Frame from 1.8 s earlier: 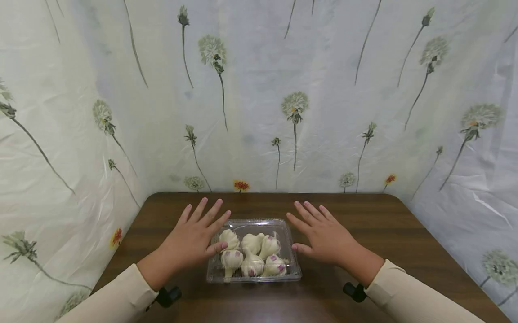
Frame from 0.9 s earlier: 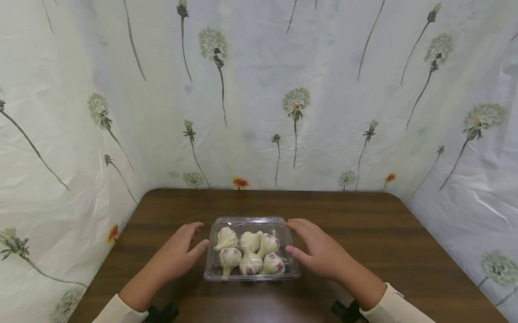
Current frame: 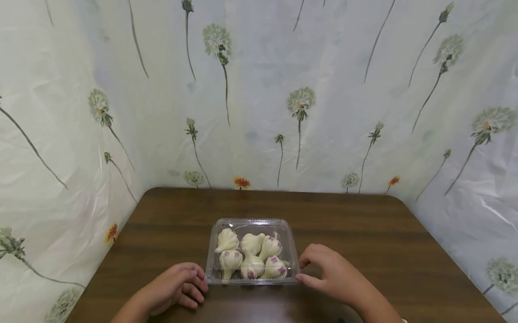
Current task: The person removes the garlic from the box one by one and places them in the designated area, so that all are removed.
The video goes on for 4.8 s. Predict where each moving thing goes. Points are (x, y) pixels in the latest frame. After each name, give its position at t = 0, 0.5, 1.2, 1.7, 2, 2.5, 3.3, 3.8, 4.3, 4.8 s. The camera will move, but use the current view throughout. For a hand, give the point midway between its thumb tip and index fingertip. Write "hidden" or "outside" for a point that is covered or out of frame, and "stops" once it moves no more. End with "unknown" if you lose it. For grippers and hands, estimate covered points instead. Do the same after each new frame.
left hand: (215, 272) (212, 276) (217, 279) (220, 276) (220, 274) (218, 275) (221, 278) (222, 282) (220, 283) (218, 278)
right hand: (306, 269) (302, 279) (301, 278) (301, 276) (300, 274) (299, 265) (300, 265) (306, 253) (307, 243) (308, 231)

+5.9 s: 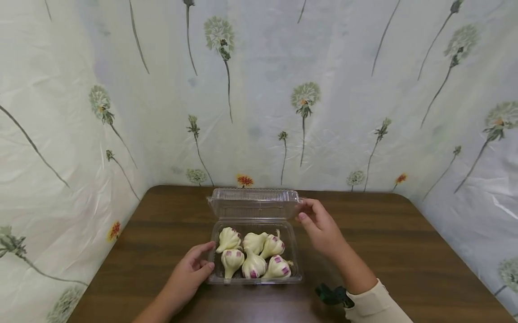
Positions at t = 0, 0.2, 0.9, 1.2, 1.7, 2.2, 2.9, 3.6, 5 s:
white garlic bulb with purple marks: (278, 268) (278, 268) (278, 268) (278, 268) (278, 268) (278, 268) (278, 268) (278, 268) (284, 279)
right hand: (308, 207) (306, 205) (305, 208) (303, 212) (302, 217) (301, 223) (285, 252) (286, 262) (287, 269)

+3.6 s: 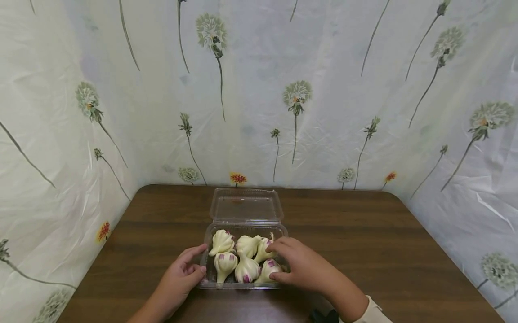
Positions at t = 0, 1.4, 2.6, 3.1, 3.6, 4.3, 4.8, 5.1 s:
white garlic bulb with purple marks: (270, 271) (272, 274) (275, 273) (277, 270) (277, 267) (279, 263) stops
right hand: (279, 260) (279, 267) (281, 265) (283, 263) (284, 261) (287, 257) (288, 254) (289, 252)

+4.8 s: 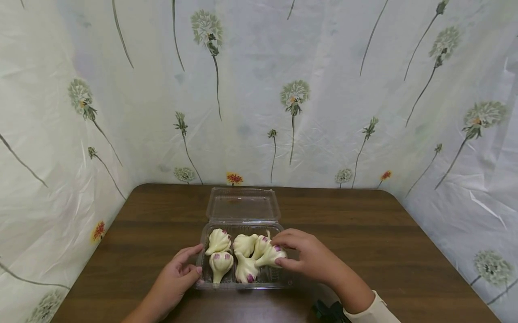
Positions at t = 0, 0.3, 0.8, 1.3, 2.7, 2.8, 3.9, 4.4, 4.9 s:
white garlic bulb with purple marks: (274, 256) (274, 255) (276, 252) (282, 247) (314, 237) (316, 237) (329, 242) (333, 240) (335, 240)
right hand: (282, 250) (283, 249) (286, 246) (292, 241) (321, 231) (323, 231) (335, 235) (339, 233) (341, 232)

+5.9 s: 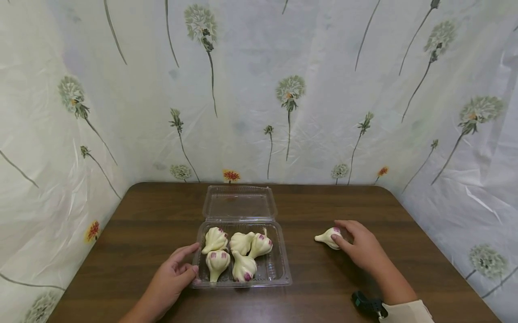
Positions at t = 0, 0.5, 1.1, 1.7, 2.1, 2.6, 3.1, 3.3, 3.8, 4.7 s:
right hand: (340, 225) (337, 225) (330, 227) (318, 229) (309, 234) (300, 237) (295, 238) (294, 238) (288, 238) (277, 239)

